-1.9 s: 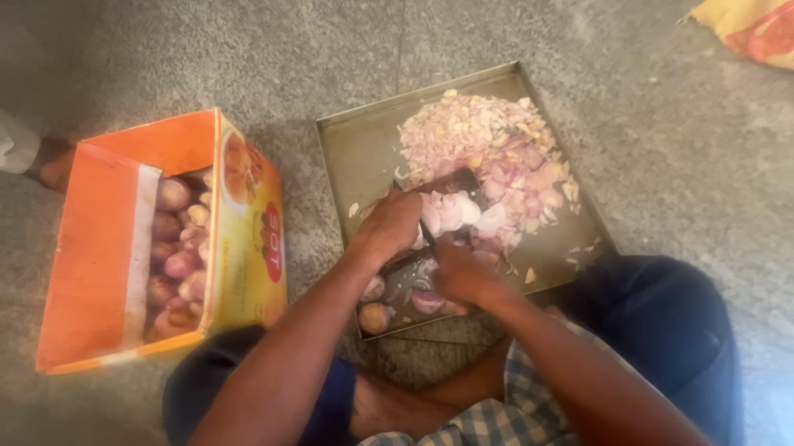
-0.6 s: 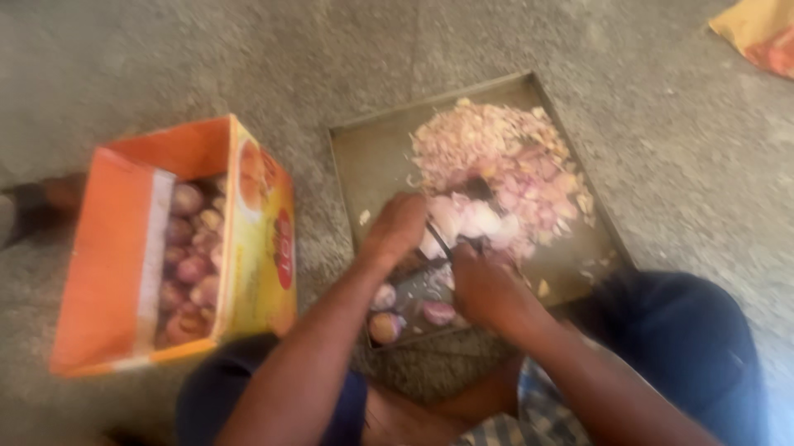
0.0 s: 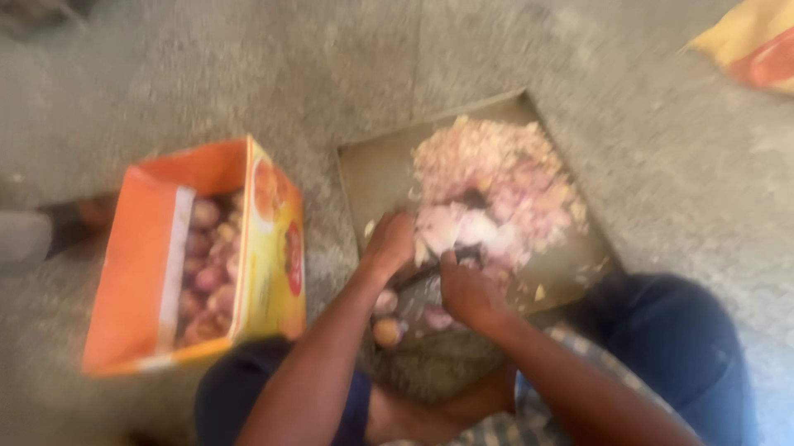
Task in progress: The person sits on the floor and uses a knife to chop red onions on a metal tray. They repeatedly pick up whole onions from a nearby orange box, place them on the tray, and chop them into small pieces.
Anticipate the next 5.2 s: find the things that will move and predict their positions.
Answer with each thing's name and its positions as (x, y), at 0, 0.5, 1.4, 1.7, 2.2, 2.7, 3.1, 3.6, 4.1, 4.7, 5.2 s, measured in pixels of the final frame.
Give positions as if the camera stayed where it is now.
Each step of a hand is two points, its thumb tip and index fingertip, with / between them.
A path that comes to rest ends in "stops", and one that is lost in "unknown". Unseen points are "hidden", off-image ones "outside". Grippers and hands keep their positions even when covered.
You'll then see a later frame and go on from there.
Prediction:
dark-bladed knife: (431, 251) (449, 237) (438, 244) (437, 246) (434, 259) (421, 243) (422, 264) (407, 231) (421, 260) (411, 257) (466, 231)
partly sliced red onion: (417, 242) (427, 240) (430, 246) (426, 243) (424, 247) (412, 239) (414, 252) (413, 245) (414, 249) (406, 256) (469, 212)
left hand: (408, 225)/(412, 221) (423, 257)/(418, 220) (422, 241)/(426, 242) (421, 249)/(424, 245) (416, 254)/(421, 238) (423, 260)/(417, 253) (410, 251)/(416, 240) (412, 241)/(413, 246) (408, 244)/(413, 244) (403, 267)/(402, 239) (403, 253)/(390, 252)
right hand: (453, 285)/(454, 260) (477, 298)/(481, 272) (456, 278)/(457, 271) (450, 279)/(453, 271) (444, 281)/(450, 270) (439, 279)/(443, 269) (437, 287)/(440, 271) (435, 296)/(439, 274) (434, 293)/(436, 267) (435, 288)/(434, 271) (482, 261)/(484, 242)

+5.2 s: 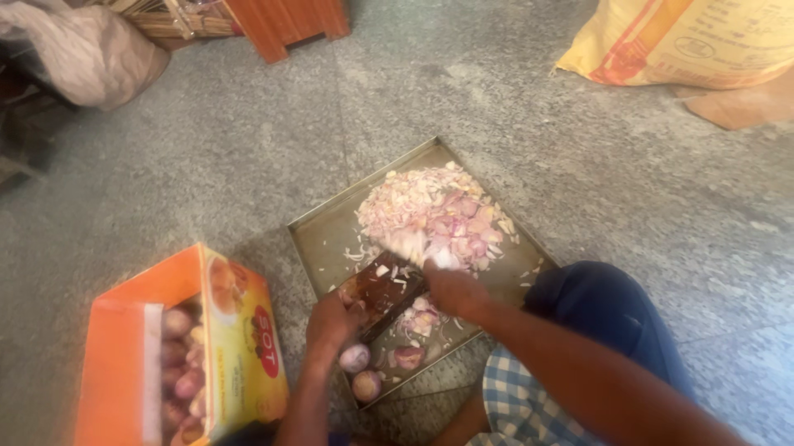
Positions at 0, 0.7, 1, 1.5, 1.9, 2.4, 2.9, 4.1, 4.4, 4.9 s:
dark-bladed knife: (416, 265) (411, 255) (406, 257) (403, 264) (402, 269) (384, 288) (379, 284) (379, 288) (380, 292) (374, 285)
red onion half: (408, 357) (403, 343) (406, 347) (383, 297) (362, 293) (355, 287) (361, 286) stops
left hand: (360, 302)/(349, 305) (409, 362)/(412, 352) (419, 351)/(411, 343) (391, 289)/(394, 300) (363, 286)/(362, 277) (360, 278)/(366, 282) (366, 287)/(372, 288) (384, 285)/(381, 281) (376, 286)/(376, 279) (372, 290)/(372, 280)
right hand: (437, 289)/(435, 271) (433, 295)/(439, 275) (433, 299)/(439, 281) (431, 302)/(436, 283) (422, 305)/(431, 287) (418, 324)/(414, 299) (401, 315)/(404, 299) (399, 316)/(401, 296) (396, 304)/(400, 289) (393, 305)/(398, 289)

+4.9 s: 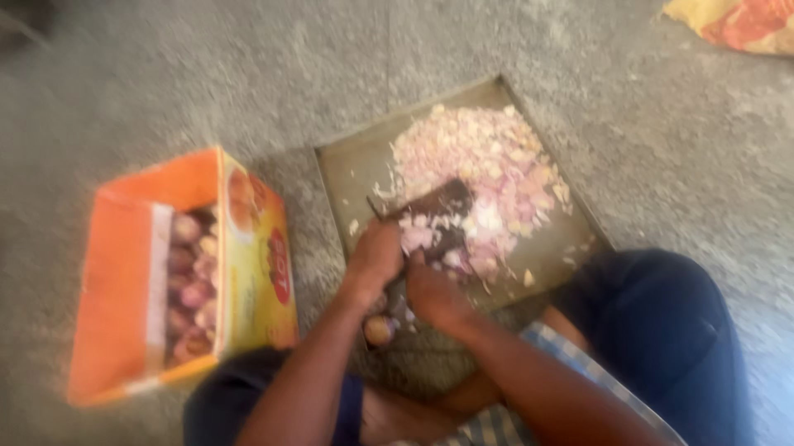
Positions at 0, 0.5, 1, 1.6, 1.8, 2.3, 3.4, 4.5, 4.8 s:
dark-bladed knife: (399, 242) (399, 241) (398, 230) (403, 249) (399, 236) (405, 248) (455, 237) (421, 240) (425, 244)
pale peeled red onion: (372, 304) (372, 304) (372, 304) (372, 304) (372, 304) (372, 304) (358, 308) (379, 248) (378, 253)
left hand: (396, 246)/(398, 236) (396, 244)/(399, 235) (401, 244)/(400, 239) (404, 241)/(395, 228) (401, 248)/(395, 236) (397, 249)/(399, 240) (373, 309)/(365, 301) (408, 253)/(390, 224) (402, 238)/(404, 234)
right hand: (418, 267)/(424, 250) (417, 276)/(424, 252) (415, 278)/(421, 254) (425, 283)/(424, 264) (425, 278)/(425, 262) (423, 291)/(427, 268) (470, 264)/(473, 240) (437, 279)/(449, 266) (450, 277)/(451, 258)

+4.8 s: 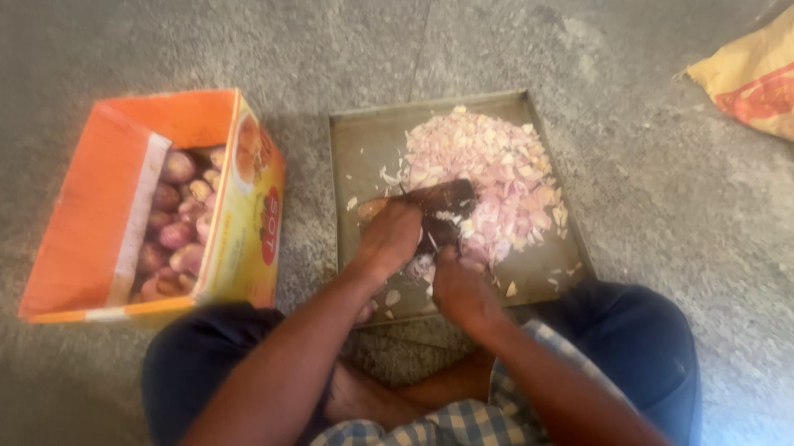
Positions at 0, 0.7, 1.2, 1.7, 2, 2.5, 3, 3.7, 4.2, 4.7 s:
dark-bladed knife: (429, 238) (414, 227) (420, 229) (423, 228) (421, 235) (417, 240) (416, 227) (407, 239) (416, 218) (418, 236)
right hand: (448, 276)/(452, 258) (435, 266)/(442, 250) (433, 274)/(437, 256) (437, 266)/(442, 252) (432, 270)/(438, 251) (428, 268)/(433, 248) (428, 268)/(436, 254) (424, 266)/(430, 247) (439, 267)/(442, 250) (436, 275)/(439, 253)

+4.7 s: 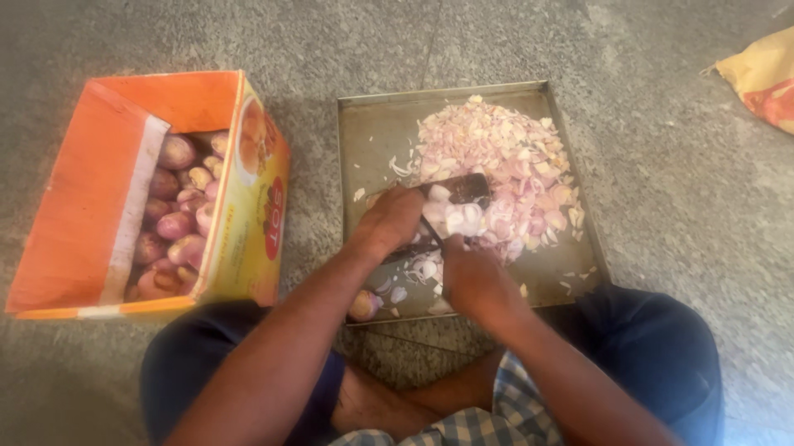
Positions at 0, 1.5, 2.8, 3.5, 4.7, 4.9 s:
dark-bladed knife: (431, 230) (420, 220) (424, 213) (420, 222) (489, 214) (466, 226)
brownish red onion: (363, 305) (363, 305) (363, 305) (363, 305) (384, 300) (389, 293)
left hand: (418, 216)/(418, 221) (414, 217)/(416, 224) (423, 199)/(424, 206) (420, 212)/(423, 207) (387, 310)/(379, 301) (386, 301)/(379, 293)
right hand: (448, 272)/(452, 249) (432, 258)/(436, 241) (437, 256)/(439, 242) (431, 258)/(437, 234) (508, 237)/(509, 220) (487, 259)/(486, 248)

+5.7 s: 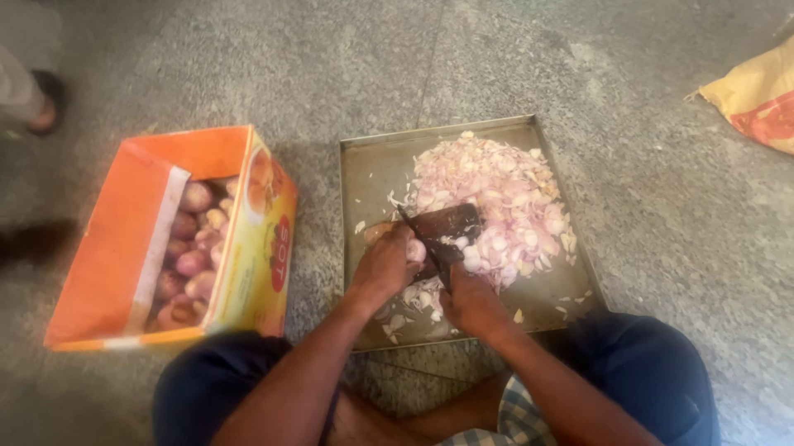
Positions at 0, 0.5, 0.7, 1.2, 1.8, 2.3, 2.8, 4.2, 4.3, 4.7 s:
dark-bladed knife: (426, 244) (434, 258) (426, 258) (423, 248) (425, 246) (419, 255) (421, 255) (428, 243) (431, 262) (426, 250)
left hand: (421, 266)/(413, 237) (412, 251)/(414, 254) (420, 252)/(421, 251) (418, 254)/(422, 258) (419, 250)/(417, 256) (415, 254)/(417, 252) (428, 251)/(419, 249) (426, 234)/(431, 239) stops
right hand: (444, 292)/(455, 272) (461, 299)/(460, 281) (453, 287)/(455, 258) (433, 282)/(439, 264) (435, 289)/(443, 266) (434, 288)/(443, 265) (431, 288)/(438, 266) (441, 286)/(444, 266) (437, 285)/(445, 262) (437, 286)/(441, 270)

